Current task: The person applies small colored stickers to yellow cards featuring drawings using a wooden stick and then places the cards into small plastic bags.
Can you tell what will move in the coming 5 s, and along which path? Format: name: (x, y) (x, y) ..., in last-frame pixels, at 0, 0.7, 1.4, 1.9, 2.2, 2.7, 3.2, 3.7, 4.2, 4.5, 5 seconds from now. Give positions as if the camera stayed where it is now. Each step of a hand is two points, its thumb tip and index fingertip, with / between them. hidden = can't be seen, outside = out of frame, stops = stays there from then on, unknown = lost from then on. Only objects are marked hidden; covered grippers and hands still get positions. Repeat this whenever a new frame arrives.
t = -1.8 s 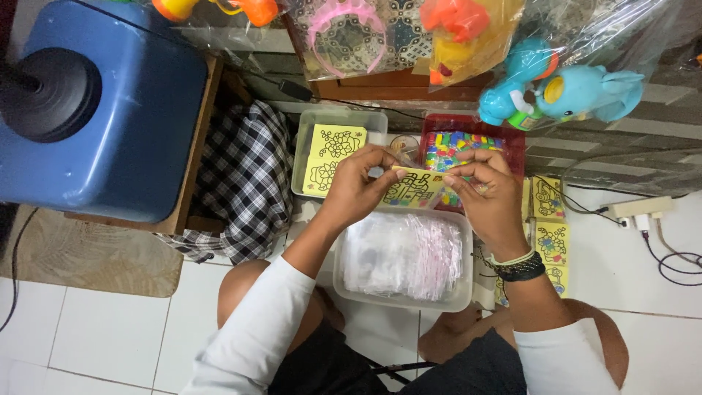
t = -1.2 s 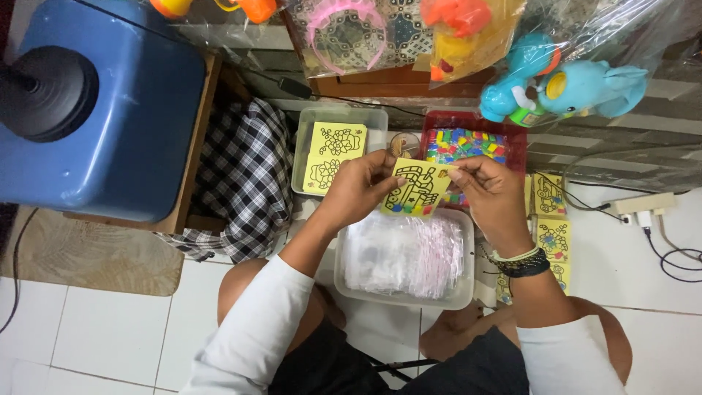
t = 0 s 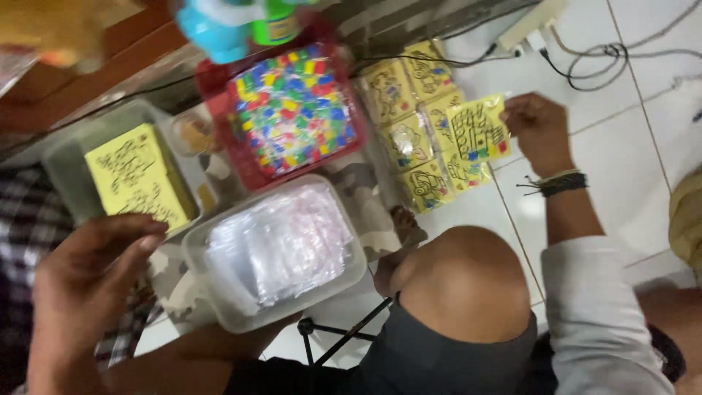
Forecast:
bagged yellow drawing card with stickers: (478, 128) (443, 121) stops
small clear plastic bag: hidden hidden hidden hidden (233, 257) (211, 240) (203, 234) (211, 245) outside outside outside
yellow card with flower drawing: (124, 165) (124, 165) (124, 165) (124, 165) (124, 165) (124, 165) (124, 165) (124, 165) (124, 165) (124, 165) (82, 186)
left hand: (150, 246)/(148, 228) (155, 230)/(152, 217) (268, 252)/(256, 225) (241, 245)/(253, 241) (217, 263)/(228, 253) (204, 247)/(219, 235) (208, 249)/(216, 240) (210, 268)/(217, 254) outside outside outside
right hand: (504, 118)/(505, 110) (471, 162)/(468, 140) (410, 67)/(399, 38) (249, 223)/(229, 218) (237, 280)/(226, 237) (212, 225)/(194, 182) (211, 253)/(194, 219) (225, 242)/(224, 235) (135, 192)/(129, 184) (155, 169)/(158, 154) (96, 172)/(86, 168)

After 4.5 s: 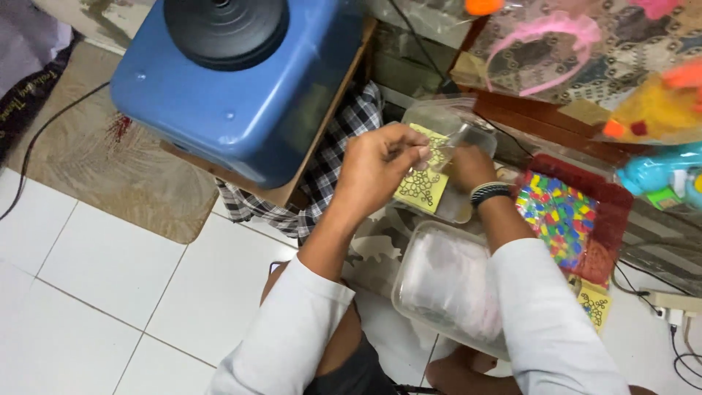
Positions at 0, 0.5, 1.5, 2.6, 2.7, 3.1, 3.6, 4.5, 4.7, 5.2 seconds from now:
small clear plastic bag: (441, 132) (432, 126) (554, 244) (558, 237) (555, 237) (549, 238) (549, 206) (552, 188) stops
yellow card with flower drawing: (432, 147) (438, 153) (640, 218) (567, 241) (556, 244) (510, 258) (509, 227) (506, 215) (508, 216) (512, 216)
left hand: (427, 154)/(432, 142) (421, 151)/(426, 141) (533, 254)/(540, 245) (543, 255)/(538, 245) (541, 255)/(535, 247) (543, 255)/(548, 244) (507, 236)/(508, 227) (503, 221)/(503, 214) (504, 222)/(504, 216) (514, 224)/(511, 217)
right hand: (444, 172)/(451, 165) (452, 154)/(453, 149) (670, 246)/outside (610, 249)/(629, 232) (606, 251)/(623, 234) (553, 262)/(563, 241) (609, 237)/(611, 234) (570, 264)/(571, 245) (576, 256)/(569, 250) (622, 237)/(620, 229)

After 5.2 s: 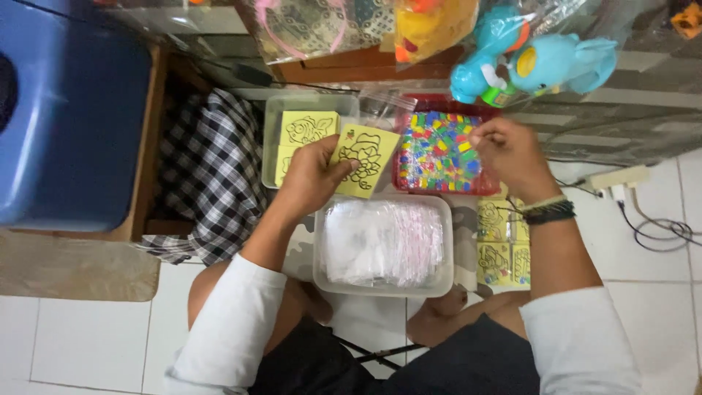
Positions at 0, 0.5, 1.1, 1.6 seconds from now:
small clear plastic bag: (376, 123) (408, 144) (407, 150) (358, 117)
yellow card with flower drawing: (363, 160) (390, 170) (395, 171) (354, 140)
small strip of colored stickers: (466, 151) (447, 124) (426, 135) (361, 163)
left hand: (356, 167)/(355, 162) (381, 177)/(374, 176) (388, 178)/(380, 178) (345, 150)/(348, 134)
right hand: (475, 141)/(473, 135) (464, 125)/(469, 120) (431, 141)/(441, 122) (452, 105)/(457, 93)

